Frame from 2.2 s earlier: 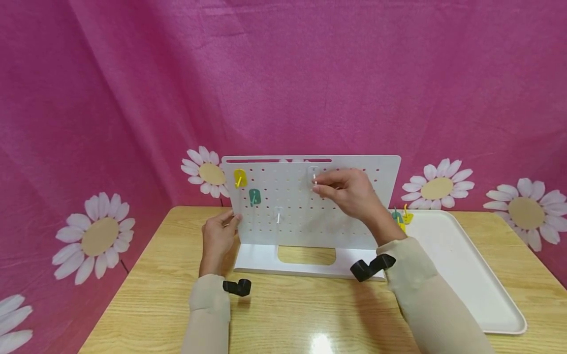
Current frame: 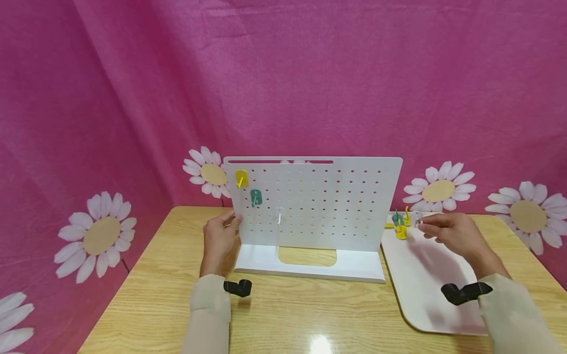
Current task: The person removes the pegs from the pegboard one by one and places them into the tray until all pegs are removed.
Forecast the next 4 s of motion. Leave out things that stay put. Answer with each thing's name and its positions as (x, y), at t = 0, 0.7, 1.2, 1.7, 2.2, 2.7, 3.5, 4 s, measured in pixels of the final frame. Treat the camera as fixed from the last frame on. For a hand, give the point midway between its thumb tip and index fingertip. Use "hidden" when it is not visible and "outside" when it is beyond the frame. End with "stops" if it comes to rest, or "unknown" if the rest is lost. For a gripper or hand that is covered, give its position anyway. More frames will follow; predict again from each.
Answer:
white peg hook: (416, 220) (407, 234) (407, 240) stops
right hand: (415, 222) (411, 226) (417, 216) (399, 208) (371, 212) (334, 221) (295, 226) (282, 225)

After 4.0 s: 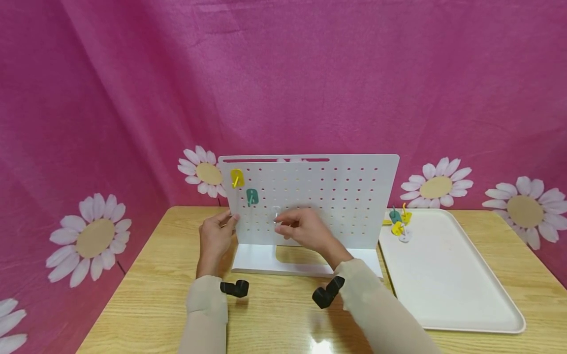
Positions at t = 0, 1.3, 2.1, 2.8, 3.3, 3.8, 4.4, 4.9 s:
white peg hook: (277, 214) (299, 213) (371, 217) (409, 223) (418, 231) stops
right hand: (279, 224) (302, 225) (377, 229) (412, 228) (421, 231) (417, 225) (405, 219) (378, 216)

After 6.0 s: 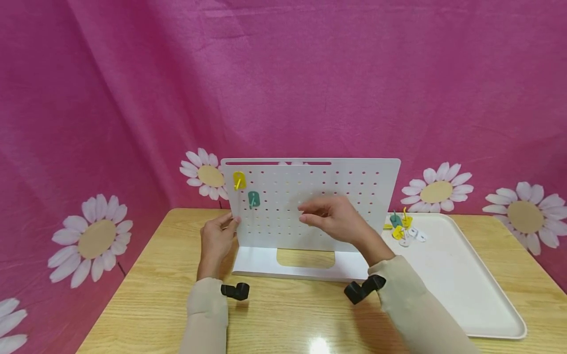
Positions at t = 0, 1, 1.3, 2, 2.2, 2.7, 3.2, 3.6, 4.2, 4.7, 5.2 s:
green peg hook: (253, 199) (253, 198) (254, 198) (260, 196) (272, 197) (315, 200) (346, 204) (385, 210) (414, 220) (418, 217) (406, 248)
right hand: (303, 213) (253, 209) (253, 208) (261, 207) (274, 208) (315, 213) (348, 217) (387, 221) (412, 222) (411, 220) (412, 211)

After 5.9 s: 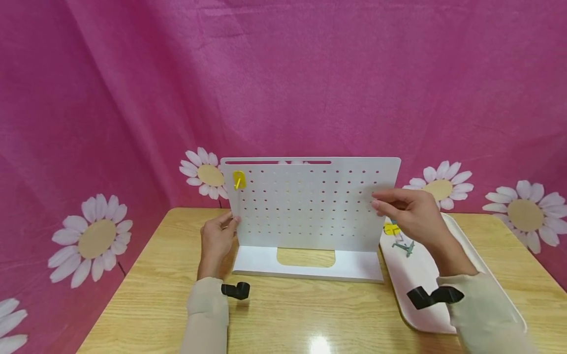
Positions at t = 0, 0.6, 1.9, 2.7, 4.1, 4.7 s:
yellow peg hook: (239, 180) (239, 180) (239, 179) (239, 176) (354, 205) (411, 216)
right hand: (372, 201) (317, 198) (244, 190) (240, 188) (357, 219) (411, 225)

